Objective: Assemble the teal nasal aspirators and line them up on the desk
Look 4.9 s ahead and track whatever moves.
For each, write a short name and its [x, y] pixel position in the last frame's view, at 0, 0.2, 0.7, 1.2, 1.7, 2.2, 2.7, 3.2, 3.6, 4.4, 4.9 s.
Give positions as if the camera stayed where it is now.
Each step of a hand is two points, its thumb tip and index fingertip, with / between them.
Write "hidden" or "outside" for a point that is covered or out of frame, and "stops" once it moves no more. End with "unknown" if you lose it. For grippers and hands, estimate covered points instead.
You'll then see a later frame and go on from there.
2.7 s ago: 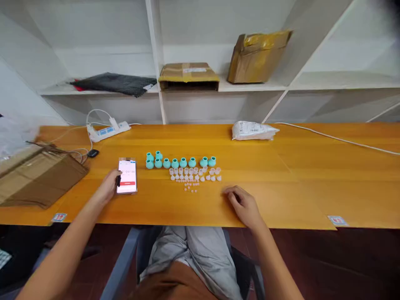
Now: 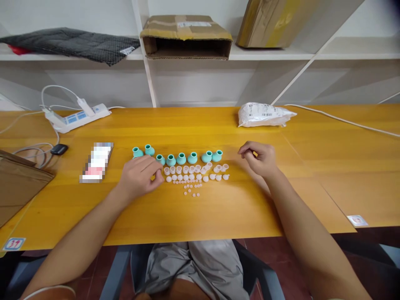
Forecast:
white cone-shaped nozzle tip: [226, 177] [226, 177] [226, 177] [226, 177] [226, 176] [234, 177] [196, 163] [188, 179] [186, 181] stops
tiny translucent valve: [186, 193] [186, 193] [186, 193] [186, 193] [184, 190] [182, 186] [180, 182] [180, 180] [179, 178] [181, 181] hidden
left hand: [157, 167]/[161, 173] [155, 161]/[157, 166] [165, 168]/[167, 167] [182, 189]/[182, 193] [188, 196]/[186, 195] [185, 192]/[181, 195] [179, 182]/[178, 183] [181, 185]/[175, 183] [179, 179]/[174, 179] [182, 183]/[180, 182] [181, 184]/[180, 183]
right hand: [242, 154]/[239, 156] [241, 155]/[238, 158] [230, 168]/[233, 168] [227, 177]/[227, 174] [226, 179]/[226, 177] [237, 179]/[238, 177] [197, 167]/[201, 163] [191, 184]/[196, 181] [189, 186]/[193, 183] [187, 182]/[188, 181] [187, 183]/[188, 182]

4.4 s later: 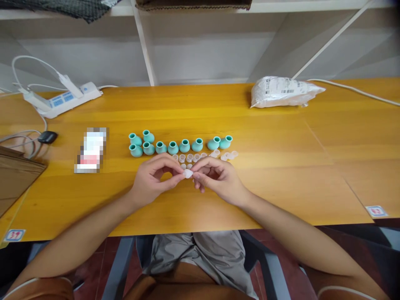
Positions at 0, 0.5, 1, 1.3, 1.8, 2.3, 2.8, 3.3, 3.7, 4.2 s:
white cone-shaped nozzle tip: [188, 173] [188, 174] [188, 174] [188, 174] [187, 179] [186, 185] [189, 184] [190, 186] [257, 131] [243, 153]
left hand: [186, 176]/[183, 175] [185, 176]/[183, 176] [186, 177]/[183, 175] [187, 177]/[183, 175] [189, 182]/[180, 176] [193, 194]/[190, 184] [189, 186]/[193, 183] [193, 192]/[190, 186] [189, 188]/[192, 188] [186, 185]/[192, 188]
right hand: [191, 176]/[192, 173] [192, 176]/[192, 173] [193, 177]/[194, 175] [192, 177]/[193, 177] [191, 179]/[190, 179] [190, 184]/[189, 180] [222, 154]/[223, 153] [192, 190]/[191, 186] [261, 130]/[262, 133] [246, 151]/[247, 155]

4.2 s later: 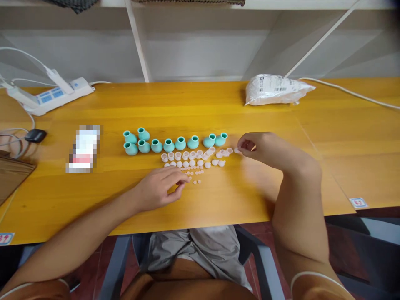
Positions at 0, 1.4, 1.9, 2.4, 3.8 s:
clear plastic aspirator chamber: [228, 152] [185, 187] [183, 183] [182, 180] [183, 179]
tiny translucent valve: [199, 182] hidden [199, 182] [201, 177] [190, 178]
left hand: [182, 183]/[187, 185] [189, 194]/[190, 184] [186, 185]/[190, 182] [187, 184]/[188, 180] [191, 186]/[185, 182]
right hand: [240, 149]/[241, 152] [186, 196]/[186, 185] [206, 185]/[202, 187] [205, 181]/[206, 186] [196, 183]/[186, 179]

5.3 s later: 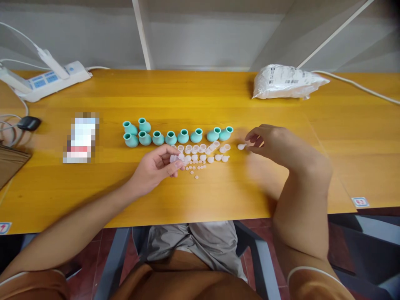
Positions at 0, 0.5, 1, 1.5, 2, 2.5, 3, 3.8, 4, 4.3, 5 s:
white cone-shaped nozzle tip: [242, 147] [236, 135] [196, 161] [194, 164] [193, 164] [192, 164] [192, 166] [191, 166] [191, 169] [192, 171] [216, 158]
clear plastic aspirator chamber: [176, 158] [179, 160] [181, 162] [182, 164] [182, 164] [181, 165] [181, 165] [180, 166] [180, 169] [181, 172] [201, 161]
left hand: [188, 165]/[177, 160] [190, 171]/[180, 162] [191, 169]/[183, 164] [191, 169]/[184, 160] [191, 170]/[184, 162] [190, 170]/[183, 162] [190, 171]/[183, 163] [188, 172]/[181, 165] [187, 176]/[184, 167] [187, 177]/[184, 170] [190, 182]/[190, 165]
right hand: [249, 146]/[248, 145] [238, 136]/[237, 136] [201, 163]/[200, 162] [198, 167]/[194, 164] [198, 166]/[194, 165] [197, 168]/[192, 167] [195, 169]/[192, 168] [194, 170]/[192, 169] [195, 174]/[193, 172] [195, 175]/[192, 175] [206, 165]/[204, 157]

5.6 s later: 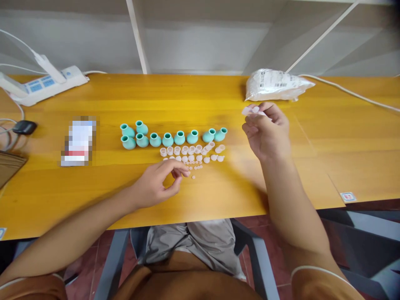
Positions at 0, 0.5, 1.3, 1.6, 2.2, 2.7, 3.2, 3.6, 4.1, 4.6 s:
white cone-shaped nozzle tip: [261, 112] [251, 125] [247, 128] [246, 144] [213, 161] [208, 153] [208, 155] stops
clear plastic aspirator chamber: [249, 110] [240, 122] [241, 125] [237, 141] [201, 158] [195, 158] stops
teal aspirator bulb: [221, 134] [221, 134] [226, 128] [212, 147] [177, 169] [176, 165] [175, 165] [175, 163] [178, 161] [179, 161]
left hand: [179, 177]/[187, 174] [179, 178]/[186, 180] [179, 177]/[187, 181] [184, 179]/[186, 168] [177, 174]/[181, 162] [173, 171]/[179, 160] [174, 170]/[179, 161] [174, 168]/[177, 157] [181, 167]/[184, 155] [181, 168]/[186, 155]
right hand: [245, 115]/[258, 115] [233, 125]/[241, 119] [225, 128]/[229, 124] [218, 151]/[222, 140] [195, 165]/[189, 158] [198, 163]/[197, 148] [196, 164]/[197, 154] [195, 164]/[195, 159] stops

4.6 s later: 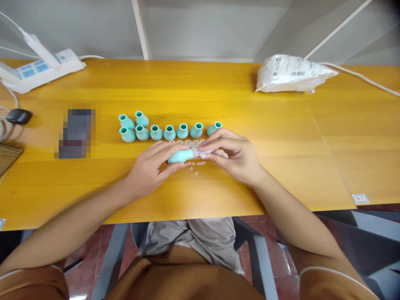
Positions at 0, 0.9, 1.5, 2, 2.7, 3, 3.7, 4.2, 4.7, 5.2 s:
white cone-shaped nozzle tip: [210, 151] [211, 153] [210, 153] [209, 155] [209, 153] [211, 151] [268, 97] [273, 101] stops
clear plastic aspirator chamber: [198, 152] [198, 155] [198, 155] [197, 156] [198, 154] [200, 155] [261, 105] [266, 106] [267, 108] [263, 108]
teal aspirator bulb: [181, 156] [183, 158] [183, 159] [184, 158] [181, 159] [182, 163] [250, 116] [254, 115] [255, 116] [250, 116]
left hand: [183, 164]/[189, 149] [185, 168]/[190, 153] [185, 168]/[190, 154] [184, 167]/[192, 155] [186, 168]/[190, 153] [187, 172]/[189, 154] [177, 173]/[187, 171] [177, 173]/[188, 171] [178, 173]/[189, 171] [181, 173]/[184, 180]
right hand: [200, 158]/[197, 152] [200, 160]/[195, 152] [199, 161]/[194, 154] [198, 161]/[194, 154] [199, 159]/[198, 153] [200, 162]/[199, 151] [259, 100]/[261, 95] [269, 105]/[265, 100] [269, 105]/[266, 99] [243, 125]/[242, 130]

